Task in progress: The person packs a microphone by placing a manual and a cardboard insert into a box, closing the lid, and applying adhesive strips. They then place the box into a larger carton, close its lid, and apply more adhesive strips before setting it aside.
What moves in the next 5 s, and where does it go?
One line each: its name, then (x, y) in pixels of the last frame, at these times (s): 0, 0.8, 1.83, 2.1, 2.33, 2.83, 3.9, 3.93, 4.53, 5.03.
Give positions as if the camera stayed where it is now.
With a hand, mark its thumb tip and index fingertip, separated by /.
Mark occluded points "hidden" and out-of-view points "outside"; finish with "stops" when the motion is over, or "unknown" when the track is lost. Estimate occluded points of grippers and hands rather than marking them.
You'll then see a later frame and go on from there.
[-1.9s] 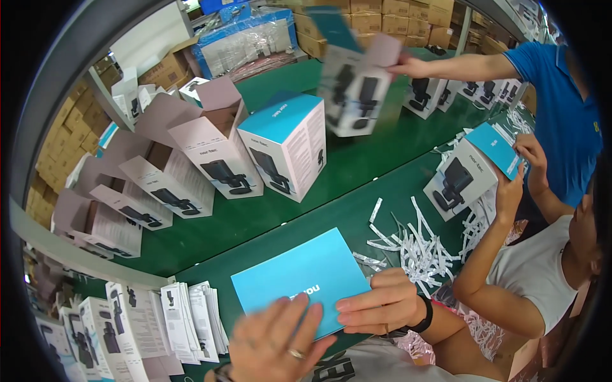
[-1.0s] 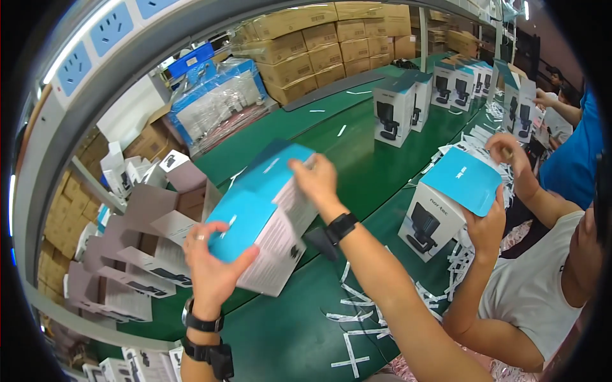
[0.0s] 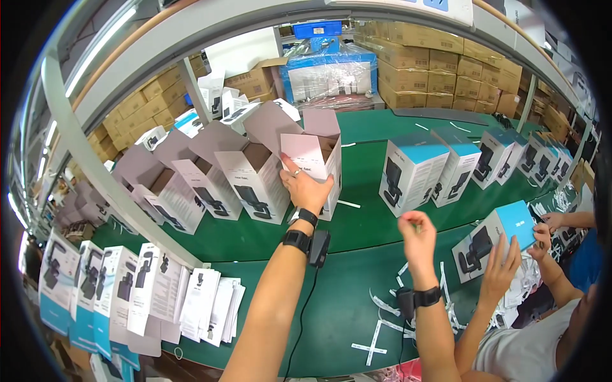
white microphone box with blue lid: (314, 170) (383, 279) (340, 281) (325, 280) (321, 273) (319, 276) (332, 291) (330, 293) (330, 280) (329, 277)
folded white paper manual: (199, 301) (193, 300) (211, 275) (250, 271) (256, 258) hidden hidden hidden hidden hidden
small yellow utility knife: hidden hidden hidden hidden (402, 311) hidden hidden hidden (393, 259) (394, 257)
left hand: (329, 175)/(280, 157) (205, 309)/(192, 297) (273, 313)/(264, 231) (265, 287)/(249, 243) (265, 281)/(251, 229) (335, 320)/(323, 273) (357, 334)/(341, 291) (357, 335)/(341, 292) (355, 324)/(340, 283) (354, 321)/(338, 281)
right hand: (400, 222)/(404, 214) (410, 324)/(404, 297) (349, 333)/(365, 289) (363, 326)/(380, 281) (366, 326)/(384, 278) (351, 333)/(349, 300) (382, 265)/(387, 264) (384, 269)/(389, 268) (372, 261)/(384, 258) (375, 255)/(385, 252)

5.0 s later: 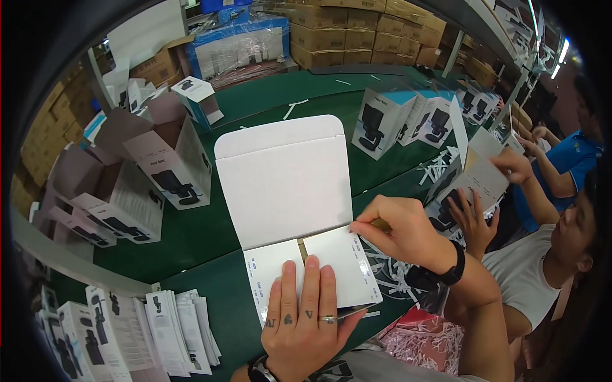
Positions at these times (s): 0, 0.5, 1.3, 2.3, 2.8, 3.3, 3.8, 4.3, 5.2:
white microphone box with blue lid: (308, 270) (306, 270) (293, 284) (297, 285) (294, 285) (302, 271) (303, 320) (305, 318) (329, 282)
small yellow utility knife: (380, 225) (405, 257) (279, 247) (274, 266) (255, 260) (389, 212) hidden hidden (407, 293)
left hand: (358, 311)/(326, 274) (357, 310)/(325, 274) (354, 317)/(336, 289) (355, 317)/(336, 289) (359, 317)/(338, 286) (344, 324)/(330, 285) (316, 348)/(304, 324) (325, 352)/(318, 332) (319, 337)/(316, 311)
right hand: (355, 229)/(367, 222) (381, 276)/(384, 252) (269, 259)/(268, 249) (258, 277)/(259, 266) (268, 253)/(263, 244) (379, 178)/(350, 182) (276, 350)/(260, 336) (287, 353)/(276, 347) (374, 303)/(378, 269)

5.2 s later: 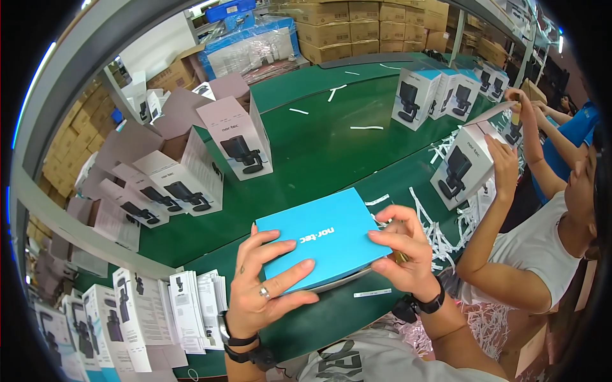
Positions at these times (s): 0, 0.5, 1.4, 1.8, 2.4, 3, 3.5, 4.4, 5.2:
white microphone box with blue lid: (320, 241) (311, 240) (312, 255) (326, 258) (320, 249) (365, 101) (366, 111) stops
white microphone box with blue lid: (237, 134) (237, 134) (237, 134) (237, 134) (237, 134) (237, 134) (282, 116) (306, 262) (291, 271)
small yellow utility knife: (400, 256) hidden hidden hidden hidden hidden hidden hidden (396, 276)
left hand: (315, 297)/(308, 266) (337, 283)/(322, 253) (306, 317)/(302, 239) (355, 323)/(309, 203) (317, 298)/(318, 224) (371, 108)/(356, 78) (223, 157)/(251, 143) (194, 327)/(184, 323) (238, 325)/(167, 262)
right hand: (368, 266)/(369, 231) (356, 281)/(357, 261) (351, 294)/(349, 269) (363, 303)/(359, 274) (368, 270)/(368, 246) (363, 226)/(358, 220) (363, 227)/(370, 204) (369, 293)/(370, 269) (379, 282)/(376, 280)

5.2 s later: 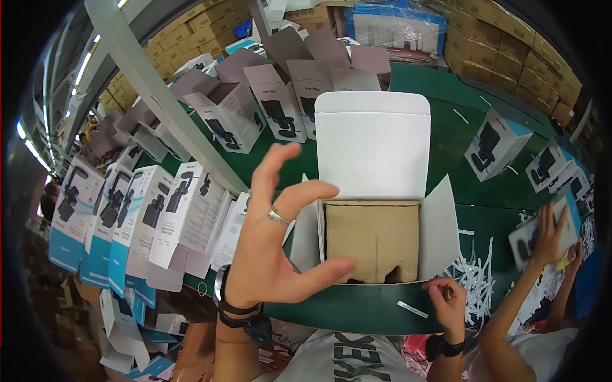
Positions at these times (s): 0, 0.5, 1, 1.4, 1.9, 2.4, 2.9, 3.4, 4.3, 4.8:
white microphone box with blue lid: (373, 237) (373, 217) (373, 212) (381, 208) (362, 197) (349, 219) (353, 220) (352, 222) (364, 215) (369, 197)
small yellow utility knife: (447, 293) (456, 277) (443, 211) (441, 219) (388, 207) (330, 194) (334, 197) (337, 200) (337, 206) (469, 164)
left hand: (333, 255)/(311, 160) (385, 282)/(392, 238) (393, 268)/(394, 233) (398, 264)/(400, 230) (365, 261)/(371, 233) (367, 279)/(378, 255) (372, 282)/(383, 255) (370, 284)/(382, 256) (374, 277)/(389, 252) (363, 259)/(374, 230)
right hand: (432, 290)/(430, 286) (425, 279)/(426, 252) (428, 208)/(437, 202) (423, 225)/(434, 219) (433, 251)/(435, 236) (335, 199)/(335, 193) (341, 201)/(342, 195) (330, 214)/(330, 205) (349, 206)/(342, 193) (450, 156)/(432, 148)

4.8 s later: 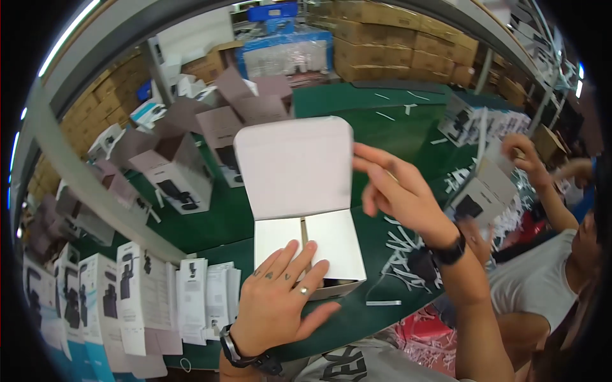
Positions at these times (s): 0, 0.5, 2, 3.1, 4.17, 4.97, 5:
white microphone box with blue lid: (306, 244) (292, 287) (332, 250) (318, 257) (418, 130) (406, 149) (406, 149)
white microphone box with blue lid: (223, 143) (223, 143) (223, 143) (223, 143) (223, 143) (300, 228) (315, 241)
small yellow utility knife: (390, 178) hidden (397, 274) hidden hidden hidden hidden
left hand: (321, 296)/(321, 269) (305, 306)/(297, 278) (314, 294)/(319, 276) (321, 296)/(306, 271) (415, 139)/(404, 117) (311, 298)/(264, 240) (321, 305)/(278, 245)
right hand: (370, 177)/(350, 175) (280, 282)/(266, 271) (365, 282)/(368, 252) (347, 293)/(350, 276) (376, 243)/(377, 236) (395, 247)/(387, 242) (393, 252)/(385, 247)

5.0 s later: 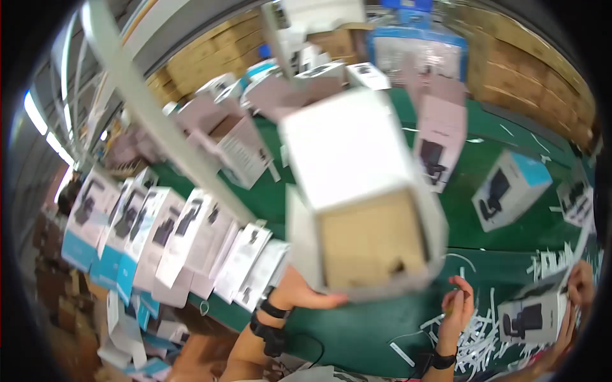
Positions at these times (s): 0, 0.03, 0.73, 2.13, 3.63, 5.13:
white microphone box with blue lid: (368, 234) (379, 253) (422, 290) (400, 286) (398, 276) (409, 272)
folded white paper manual: (242, 260) (242, 260) (253, 248) hidden hidden hidden
left hand: (351, 299)/(339, 225) (355, 310)/(349, 236) (242, 248)/(230, 236) (341, 316)/(336, 245) (401, 323)/(414, 296) (399, 320)/(420, 299)
right hand: (456, 292)/(453, 282) (452, 295)/(449, 286) (433, 316)/(430, 308) (468, 310)/(470, 296) (463, 357)/(473, 342) (488, 271)/(493, 246)

